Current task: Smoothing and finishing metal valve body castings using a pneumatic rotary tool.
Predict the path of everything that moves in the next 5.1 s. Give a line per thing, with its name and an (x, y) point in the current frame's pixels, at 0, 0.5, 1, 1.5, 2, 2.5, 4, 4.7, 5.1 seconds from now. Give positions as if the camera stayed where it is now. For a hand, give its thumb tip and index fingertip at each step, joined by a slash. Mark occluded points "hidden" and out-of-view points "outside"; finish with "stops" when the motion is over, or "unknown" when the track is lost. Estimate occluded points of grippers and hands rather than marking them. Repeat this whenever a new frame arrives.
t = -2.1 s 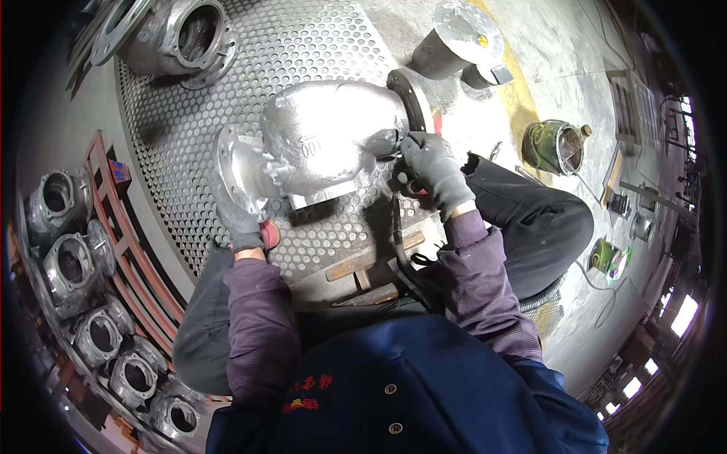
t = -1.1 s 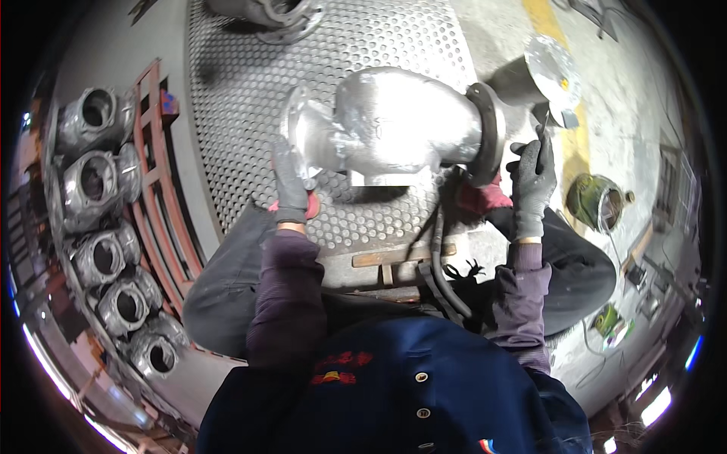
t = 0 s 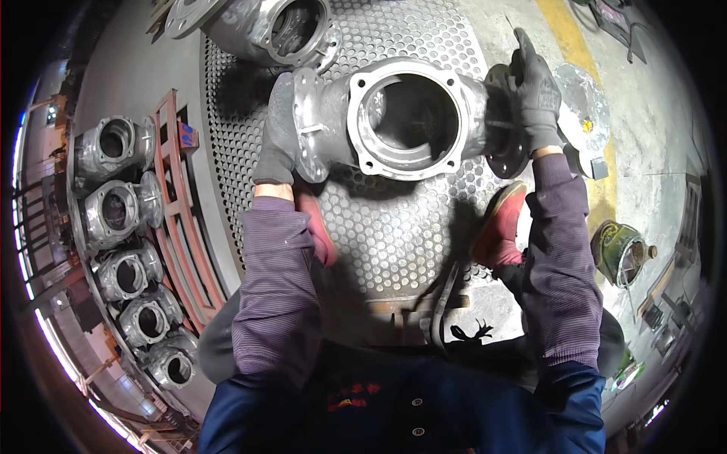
silver flanged valve body casting: (407, 123) (385, 118) (381, 119) (374, 118) (371, 115) (395, 106) stops
pneumatic rotary tool with hose: (448, 286) (448, 286) (448, 286) (448, 286) (448, 286) hidden (395, 202) (382, 160) (384, 155)
thin metal scraper blade: (518, 36) outside (498, 13) (502, 19) (506, 26) (320, 155) (297, 210) (305, 212) (310, 211)
left hand: (288, 81)/(314, 80) (270, 116)/(297, 106) (288, 147)/(286, 136) (330, 82)/(333, 28) (324, 118)/(271, 104) (373, 214)/(351, 174) (352, 233)/(362, 216) (354, 233)/(358, 240) (358, 234)/(360, 240)
right hand: (508, 67)/(517, 30) (488, 18)/(489, 3) (487, 26)/(481, 20) (490, 23)/(485, 21) (492, 36)/(484, 33) (338, 200)/(320, 165) (399, 226)/(392, 217) (367, 158)/(360, 163) (363, 157)/(358, 154)

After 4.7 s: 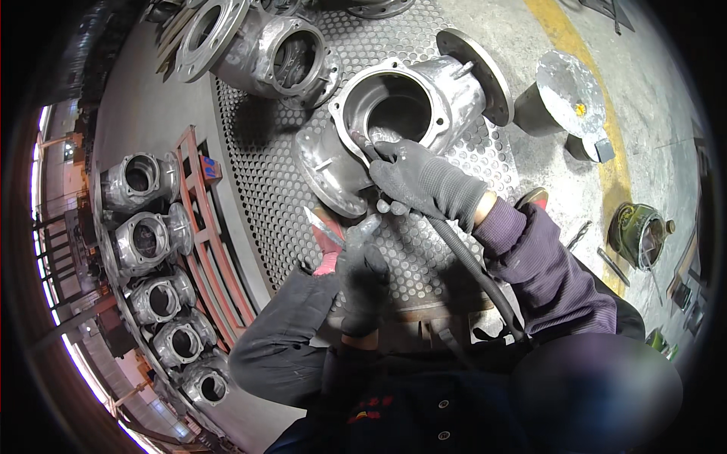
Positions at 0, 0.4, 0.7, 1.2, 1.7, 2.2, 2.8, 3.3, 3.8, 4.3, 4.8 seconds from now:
silver flanged valve body casting: (396, 119) (396, 119) (396, 119) (396, 119) (396, 119) (396, 119) (396, 119) (393, 121) (409, 140) (430, 223) (430, 201)
pneumatic rotary tool with hose: (389, 173) (390, 169) (399, 208) (429, 289) (468, 299) (470, 319) stops
thin metal scraper blade: (325, 228) (329, 227) (334, 226) (384, 237) (431, 254) (474, 248) (542, 134) (488, 18) (516, 81) (563, 198) (551, 137)
left hand: (372, 243)/(376, 250) (375, 245)/(378, 250) (385, 247)/(382, 246) (416, 267)/(431, 261) (435, 265)/(442, 274) (433, 227)/(392, 198) (384, 233)/(386, 231) (306, 223)/(306, 209) (322, 177)/(325, 169) (342, 251)/(335, 235) (315, 193)/(340, 189)
right hand: (373, 173)/(369, 178) (370, 172)/(366, 170) (409, 210)/(390, 217) (419, 285)/(428, 298) (461, 306)/(466, 281) (485, 221)/(473, 208) (533, 151)/(526, 136) (483, 38)/(476, 35) (507, 114)/(510, 100) (532, 213)/(538, 197) (542, 156)/(545, 141)

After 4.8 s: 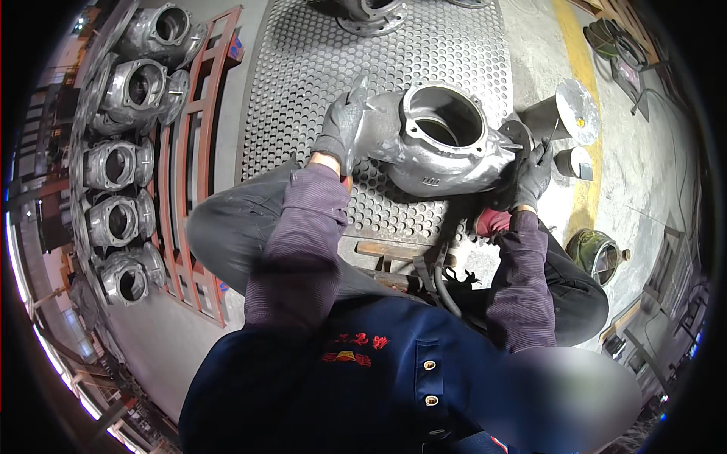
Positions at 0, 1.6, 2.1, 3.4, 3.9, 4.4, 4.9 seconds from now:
silver flanged valve body casting: (437, 143) (448, 128) (438, 124) (447, 124) stops
pneumatic rotary tool with hose: (440, 263) (440, 263) (440, 263) (440, 263) (440, 263) (440, 255) (439, 247)
thin metal scraper blade: (551, 136) (447, 159) (431, 126) (426, 138) (407, 165) (384, 198) (328, 160)
left hand: (359, 82)/(370, 99) (364, 83)/(368, 75) (363, 84)/(363, 77) (362, 86)/(362, 78) (362, 89)/(359, 80) (382, 213)/(395, 194) (347, 160)/(371, 162)
right hand: (541, 145)/(544, 139) (444, 181)/(448, 163) (436, 158)/(433, 134) (422, 152)/(417, 143) (418, 168)/(416, 150) (387, 203)/(378, 220) (428, 250)/(430, 247)

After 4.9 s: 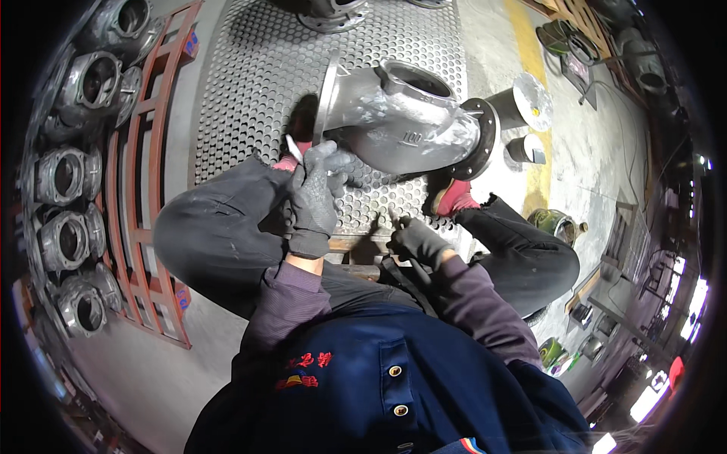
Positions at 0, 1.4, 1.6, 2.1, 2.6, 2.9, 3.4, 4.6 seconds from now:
pneumatic rotary tool with hose: (404, 236) (409, 168) (416, 161) (434, 150) (401, 167) (403, 160) (399, 160) (396, 152)
thin metal scraper blade: (295, 151) (391, 177) (391, 177) (390, 179) (387, 176) (399, 173) (395, 174) (405, 166)
left hand: (317, 150)/(338, 153) (387, 190)/(408, 188) (386, 188)/(412, 186) (388, 188)/(415, 188) (387, 193)/(410, 190) (403, 180)/(421, 186) (405, 182)/(415, 185) (404, 180)/(406, 165)
right hand: (394, 240)/(395, 237) (435, 183)/(427, 166) (442, 181)/(435, 168) (448, 177)/(439, 154) (423, 188)/(417, 174) (424, 191)/(417, 164) (413, 190)/(408, 165) (410, 180)/(410, 162)

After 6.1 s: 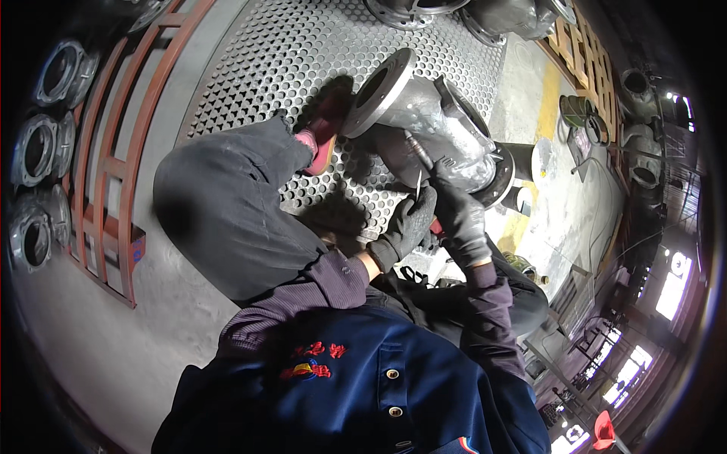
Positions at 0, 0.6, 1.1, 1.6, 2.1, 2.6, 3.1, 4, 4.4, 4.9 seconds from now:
silver flanged valve body casting: (428, 136) (428, 136) (428, 136) (428, 136) (428, 136) (428, 136) (428, 136) (428, 136) (402, 135) (402, 135)
pneumatic rotary tool with hose: (428, 163) (422, 155) (444, 154) (452, 156) (470, 162) (430, 210) (390, 215) (382, 247) stops
thin metal scraper blade: (418, 184) (414, 182) (420, 186) (416, 185) (413, 183) (431, 196) (406, 197) (441, 203) (482, 172) (460, 166)
left hand: (412, 194)/(438, 208) (401, 184)/(434, 197) (406, 191)/(429, 188) (415, 187)/(431, 180) (423, 187)/(434, 185) (457, 216)/(459, 223) (420, 213)/(421, 227) (442, 220)/(448, 198) (405, 73)/(383, 53) (400, 70)/(386, 63)
right hand: (439, 198)/(435, 173) (443, 187)/(441, 161) (451, 186)/(446, 171) (461, 186)/(458, 170) (463, 192)/(468, 167) (455, 238)/(429, 253) (398, 241)/(406, 243) (453, 237)/(450, 217) (475, 195)/(479, 180) (461, 194)/(464, 178)

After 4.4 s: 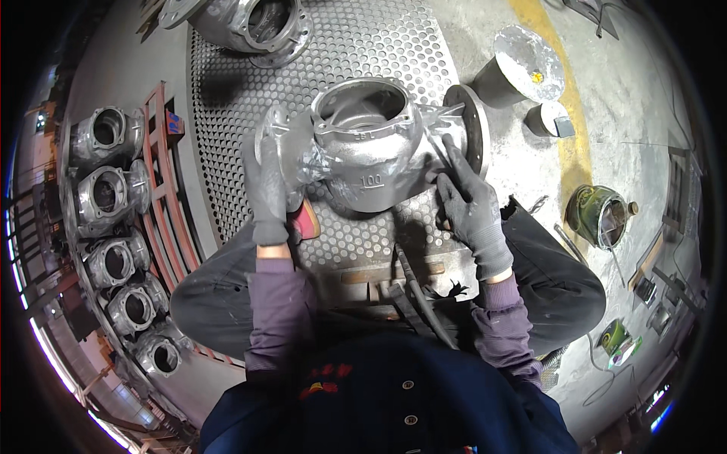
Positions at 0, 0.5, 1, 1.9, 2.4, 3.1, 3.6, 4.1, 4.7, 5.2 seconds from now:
silver flanged valve body casting: (368, 148) (369, 147) (370, 148) (376, 143) (394, 142) (290, 159) (271, 184) (292, 204) (276, 153) (281, 136)
thin metal scraper blade: (436, 148) (416, 155) (419, 139) (530, 112) (512, 100) (377, 80) (228, 96) (337, 153) (312, 56) outside
left hand: (266, 143)/(252, 134) (265, 140)/(266, 132) (265, 139)/(265, 130) (259, 142)/(265, 127) (279, 150)/(274, 141) (187, 213)/(179, 191) (167, 231)/(168, 205) (197, 214)/(188, 186) (189, 129)/(194, 120) (184, 108)/(201, 106)
right hand: (442, 182)/(440, 159) (436, 185)/(430, 163) (442, 177)/(436, 146) (512, 133)/(510, 119) (481, 135)/(488, 115) (210, 198)/(196, 168) (233, 126)/(230, 121) (329, 186)/(323, 152) (316, 77)/(317, 50) (379, 9)/(372, 1)

